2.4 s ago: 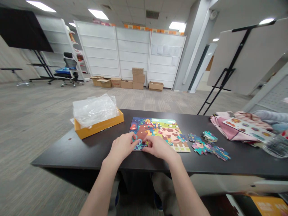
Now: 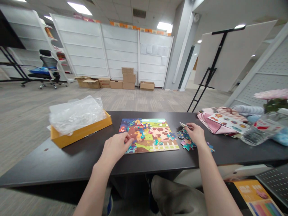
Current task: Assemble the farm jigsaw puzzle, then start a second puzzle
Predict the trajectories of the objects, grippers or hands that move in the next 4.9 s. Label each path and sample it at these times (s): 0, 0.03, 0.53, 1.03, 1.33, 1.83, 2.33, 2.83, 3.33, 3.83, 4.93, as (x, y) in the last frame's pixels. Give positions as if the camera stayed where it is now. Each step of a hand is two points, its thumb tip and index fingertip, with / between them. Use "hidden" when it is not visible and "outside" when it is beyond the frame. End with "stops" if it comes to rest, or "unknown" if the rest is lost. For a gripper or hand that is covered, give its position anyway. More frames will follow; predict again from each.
light teal jigsaw piece: (183, 125) (184, 124) (185, 121) (161, 125) stops
blue multicolored jigsaw piece: hidden hidden hidden hidden hidden (187, 130) (187, 128) (166, 132) (167, 133) (166, 135) (169, 134)
left hand: (132, 139)/(129, 142) (132, 139)/(129, 142) (131, 139)/(129, 142) (132, 139)/(129, 142) (130, 139)/(128, 141) (128, 139)/(126, 141) (129, 139)/(127, 141) (151, 145)/(150, 144) (158, 144)/(158, 139) (154, 148)/(154, 142) (155, 148)/(155, 143)
right hand: (185, 127)/(185, 126) (186, 127)/(185, 126) (189, 122)/(188, 120) (165, 127)/(161, 126) (181, 126)/(180, 124) (186, 130)/(187, 127) (186, 125)/(189, 125) (163, 134)/(162, 134) (168, 137)/(167, 135) (164, 140)/(164, 138) (170, 138)/(169, 137)

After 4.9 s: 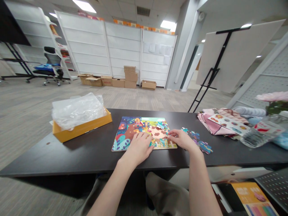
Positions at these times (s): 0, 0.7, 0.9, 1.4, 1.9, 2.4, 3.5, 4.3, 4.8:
leaf-patterned jigsaw edge piece: hidden hidden (203, 146) (203, 146) (200, 142) (204, 139) (171, 141) (160, 143) (155, 144)
left hand: (153, 146)/(153, 142) (171, 149)/(170, 144) (172, 148)/(170, 144) (172, 148)/(171, 143) (170, 145)/(171, 139) (163, 144)/(165, 141) (157, 148)/(157, 144) (149, 150)/(151, 137) (149, 150)/(148, 139)
right hand: (168, 137)/(168, 136) (196, 127)/(194, 124) (201, 128)/(199, 126) (202, 132)/(200, 132) (194, 146)/(191, 139) (198, 138)/(198, 134) (169, 146)/(163, 139) (159, 149)/(155, 143) (160, 148)/(155, 144)

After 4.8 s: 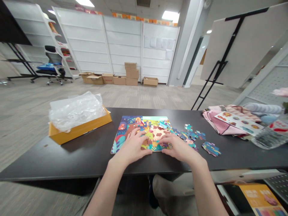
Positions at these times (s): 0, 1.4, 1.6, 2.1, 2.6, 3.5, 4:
right hand: (162, 150)/(157, 146) (156, 150)/(154, 147) (156, 150)/(154, 147) (158, 152)/(155, 147) (180, 135)/(179, 134) (192, 134)/(187, 132) (179, 135)/(182, 132)

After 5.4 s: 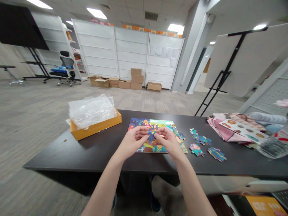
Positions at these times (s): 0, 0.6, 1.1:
dark blue and orange jigsaw piece: (152, 136) (144, 135) (142, 135)
left hand: (149, 136)/(149, 131) (145, 138)/(146, 133) (144, 138)/(143, 134)
right hand: (154, 134)/(157, 133) (147, 136)/(149, 134) (145, 138)/(148, 133)

